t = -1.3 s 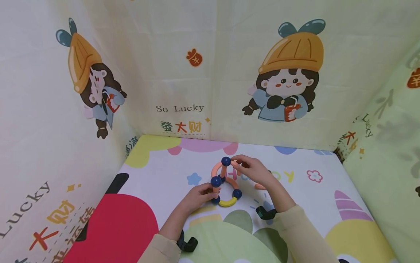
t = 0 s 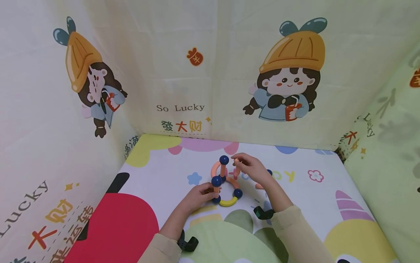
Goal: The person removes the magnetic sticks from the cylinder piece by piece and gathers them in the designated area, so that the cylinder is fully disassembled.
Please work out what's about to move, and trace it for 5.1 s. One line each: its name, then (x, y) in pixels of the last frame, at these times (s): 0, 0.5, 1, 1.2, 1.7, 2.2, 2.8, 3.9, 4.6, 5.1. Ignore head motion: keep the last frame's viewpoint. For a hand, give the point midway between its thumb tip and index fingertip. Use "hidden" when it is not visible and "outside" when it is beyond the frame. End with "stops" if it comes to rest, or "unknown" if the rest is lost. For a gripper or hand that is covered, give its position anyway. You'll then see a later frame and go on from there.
curved pink magnetic stick: (237, 169) (245, 174) (261, 183) (264, 187) (267, 195) stops
left hand: (219, 194) (219, 194) (218, 194) (218, 194) (218, 194) (218, 195) (218, 194) (218, 193) (218, 194) (214, 187)
right hand: (233, 161) (247, 167) (267, 180) (271, 183) (275, 191) (274, 191) (274, 191) (243, 191) (235, 191) (235, 191)

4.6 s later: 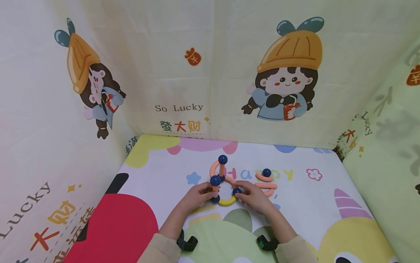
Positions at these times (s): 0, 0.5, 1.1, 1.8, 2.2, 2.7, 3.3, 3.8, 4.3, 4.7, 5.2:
left hand: (217, 193) (213, 186) (209, 166) (216, 168) (215, 167) (215, 167) (214, 168) (214, 170) (212, 167) (208, 168) (217, 181)

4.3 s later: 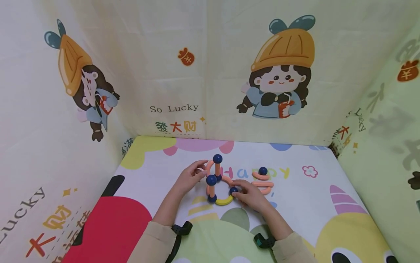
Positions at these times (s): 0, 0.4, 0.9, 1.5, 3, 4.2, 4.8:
dark blue magnetic ball: (211, 180) (211, 180) (211, 180) (212, 180) (196, 165) stops
left hand: (208, 167) (204, 168) (213, 181) (215, 183) (197, 164) (194, 167) (194, 167)

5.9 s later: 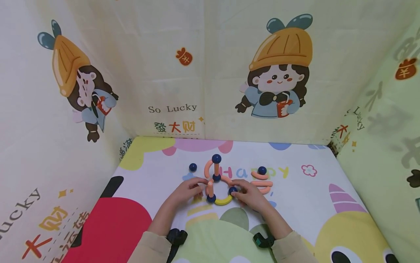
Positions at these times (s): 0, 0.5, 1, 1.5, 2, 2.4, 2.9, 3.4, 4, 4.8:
straight pink magnetic stick: (211, 189) (211, 189) (211, 189) (211, 189) (210, 190) (211, 191) (209, 189) (204, 185) (194, 177) (191, 174)
left hand: (206, 187) (212, 195) (213, 195) (213, 196) (213, 196) (213, 196) (209, 194) (200, 189) (191, 180) (189, 176)

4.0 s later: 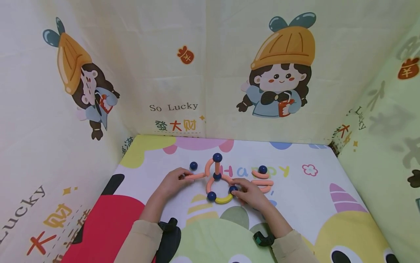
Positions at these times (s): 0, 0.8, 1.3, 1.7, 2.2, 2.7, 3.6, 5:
curved pink magnetic stick: (208, 167) (208, 167) (208, 167) (208, 167) (208, 167) (208, 167) (209, 168) (201, 172)
left hand: (192, 179) (190, 175) (190, 174) (189, 173) (185, 167) (197, 158) (213, 162) (200, 166)

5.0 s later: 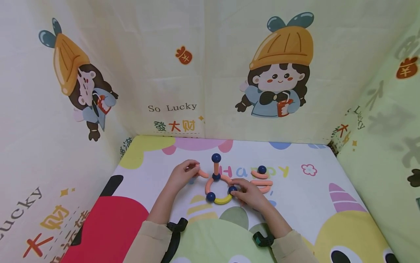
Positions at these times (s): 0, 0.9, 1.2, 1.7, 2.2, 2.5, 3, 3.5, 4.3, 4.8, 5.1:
curved pink magnetic stick: (200, 172) (194, 177) (193, 177) (192, 177) (192, 178) (192, 177) (187, 177) stops
left hand: (199, 166) (187, 175) (186, 175) (185, 176) (185, 175) (185, 175) (185, 175) (198, 165) (216, 160) stops

